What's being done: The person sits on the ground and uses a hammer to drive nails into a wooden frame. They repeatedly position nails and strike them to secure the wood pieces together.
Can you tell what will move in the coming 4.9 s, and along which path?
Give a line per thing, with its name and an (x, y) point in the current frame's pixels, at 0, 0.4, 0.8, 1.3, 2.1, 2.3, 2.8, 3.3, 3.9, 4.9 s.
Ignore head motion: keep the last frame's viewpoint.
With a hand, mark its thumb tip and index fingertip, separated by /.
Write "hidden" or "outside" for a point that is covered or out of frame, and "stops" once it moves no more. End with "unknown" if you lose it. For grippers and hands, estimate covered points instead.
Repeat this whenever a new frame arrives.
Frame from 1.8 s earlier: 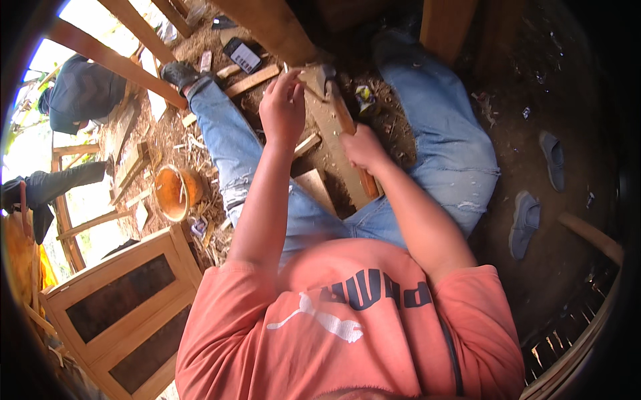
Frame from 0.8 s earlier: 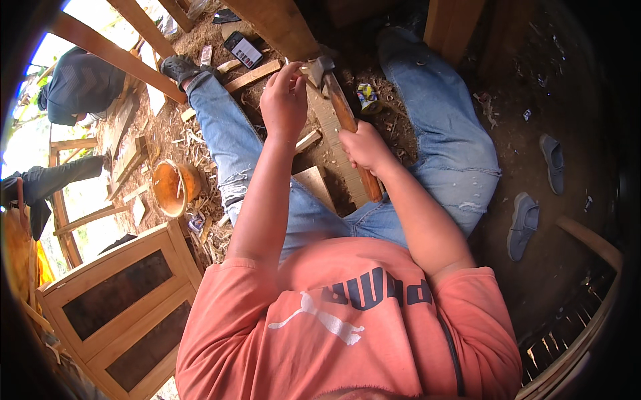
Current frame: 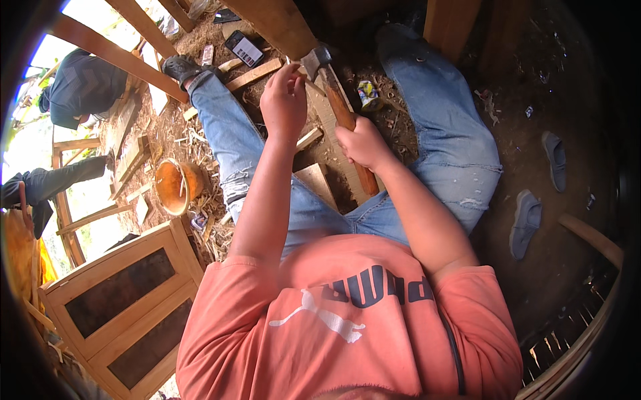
hatchet with wooden handle: (343, 112) (363, 106) (332, 146) (349, 140) (363, 121) (360, 126) (358, 129) (361, 116) (360, 91) (344, 92)
thin wooden stick: (311, 85) (297, 108) (321, 112) (327, 101) (329, 110) (329, 110) (331, 106) (329, 114) (313, 109) (316, 83)
left hand: (299, 80)/(295, 68) (270, 122)/(267, 123) (310, 140)/(306, 139) (320, 135)/(322, 132) (325, 128)/(326, 132) (323, 129)/(324, 133) (324, 130)/(325, 135) (325, 132)/(328, 136) (299, 123)/(298, 124) (296, 74)/(298, 71)
right hand: (336, 131)/(339, 138) (349, 115)/(356, 123) (335, 156)/(348, 136) (350, 150)/(360, 134) (357, 133)/(378, 127) (355, 136)/(376, 129) (353, 137)/(372, 130) (355, 126)/(374, 123) (360, 100)/(369, 111) (342, 105)/(352, 99)

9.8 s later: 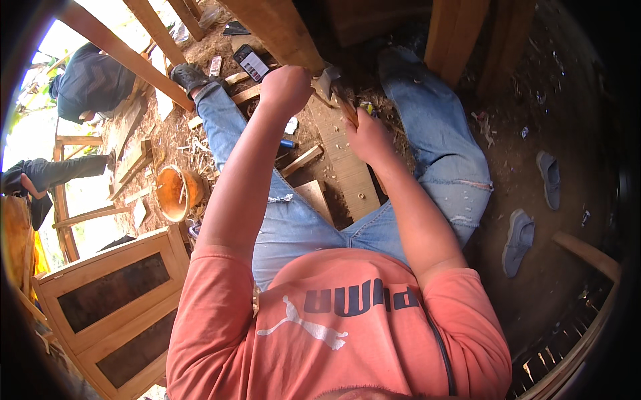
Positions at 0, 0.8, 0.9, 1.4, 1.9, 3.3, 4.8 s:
hatchet with wooden handle: (349, 111) (347, 107) (344, 116) (352, 110) (344, 105) (344, 113) (367, 127)
thin wooden stick: (319, 97) (321, 94) (318, 94) (319, 95) (319, 93) (318, 97) (316, 124)
left hand: (306, 88)/(300, 87) (303, 85)/(305, 84) (302, 85)/(304, 84) (299, 83)/(299, 83) (299, 86)/(299, 87) (301, 83)/(300, 84) (300, 143)/(303, 148)
right hand: (346, 121)/(357, 120) (343, 120)/(355, 119) (345, 125)/(356, 126) (346, 118)/(358, 119) (339, 119)/(352, 119) (344, 121)/(354, 121) (359, 121)/(361, 128)

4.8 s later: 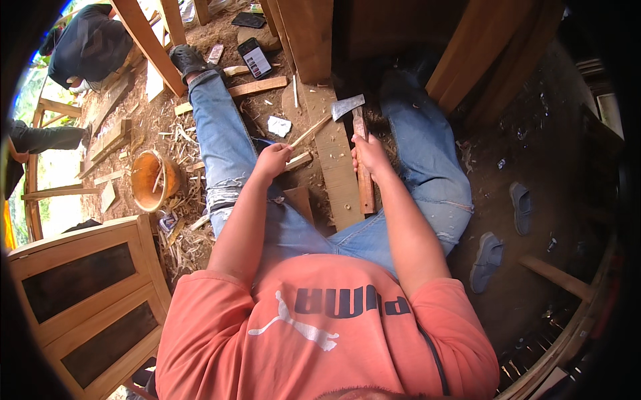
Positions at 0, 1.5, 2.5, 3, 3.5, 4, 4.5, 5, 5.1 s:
hatchet with wooden handle: (361, 142) (375, 136) (372, 140) (385, 134) (374, 144) (379, 134) (374, 142) (377, 133) (373, 138)
thin wooden stick: (309, 131) (324, 131) (319, 130) (328, 126) (321, 131) (326, 128) (322, 131) (327, 126) (322, 130)
left hand: (291, 147)/(292, 153) (308, 143)/(305, 145) stops
right hand: (354, 135)/(353, 142) (369, 131)/(370, 137) (364, 133)/(367, 143) (375, 124)/(376, 134) (368, 133)/(371, 142) (371, 128)/(373, 137) (367, 133)/(371, 141) stops

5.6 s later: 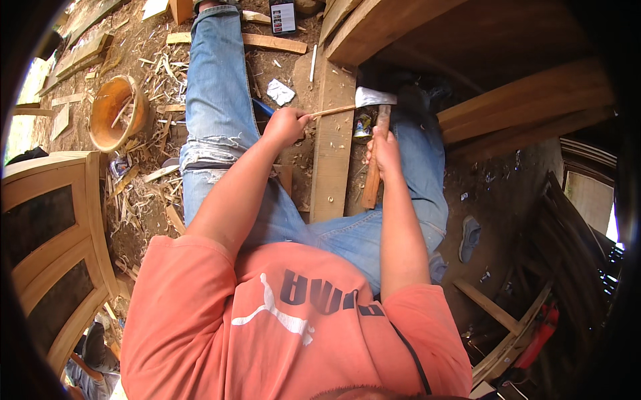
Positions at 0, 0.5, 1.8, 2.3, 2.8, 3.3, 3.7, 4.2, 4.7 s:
hatchet with wooden handle: (380, 136) (375, 137) (379, 138) (375, 138) (391, 143) (359, 140) (342, 131) (325, 133) (360, 126)
thin wooden stick: (333, 111) (326, 114) (330, 113) (325, 115) (328, 108) (324, 126) (326, 142) (315, 158) (288, 151)
left hand: (311, 119)/(305, 118) (311, 119)/(305, 119) (312, 119)/(306, 119) (312, 120)/(306, 119) (307, 119)/(301, 122) (314, 145)/(315, 149) (322, 164)/(317, 163) (305, 122)/(304, 121) (299, 114)/(291, 107)
right hand: (372, 128)/(369, 135) (367, 129)/(367, 137) (369, 130)/(369, 137) (367, 130)/(366, 138) (392, 133)/(386, 143) (348, 133)/(351, 136) (329, 139)/(338, 133) (320, 151)/(326, 136) (353, 130)/(362, 124)

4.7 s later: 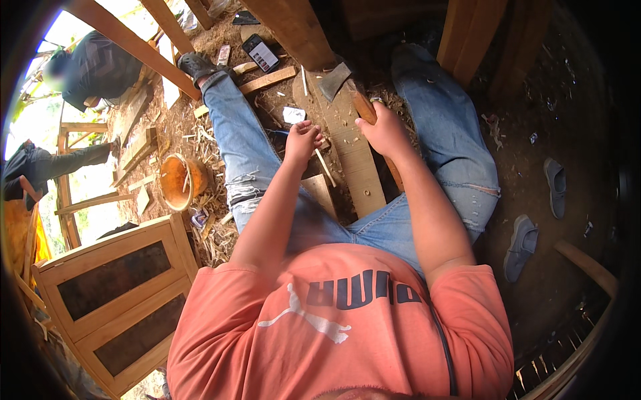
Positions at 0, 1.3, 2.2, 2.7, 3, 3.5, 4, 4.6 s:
hatchet with wooden handle: (366, 112) (391, 111) (357, 143) (360, 146) (372, 124) (373, 113) (369, 116) (356, 121)
thin wooden stick: (322, 162) (303, 133) (346, 103) (346, 105) (308, 103) (312, 102) (321, 94) (314, 96)
left hand: (315, 126)/(309, 123) (270, 121)/(272, 122) (333, 136)/(336, 137) (327, 133)/(328, 136) (299, 121)/(295, 119) (300, 88)/(292, 84) (312, 81)/(302, 74) (299, 86)/(296, 83)
right hand: (359, 119)/(369, 108) (378, 114)/(380, 117) (356, 150)/(362, 133) (358, 154)/(365, 140) (366, 138)/(372, 127) (371, 116)/(368, 123) (364, 118)/(357, 122) (357, 117)/(346, 131)

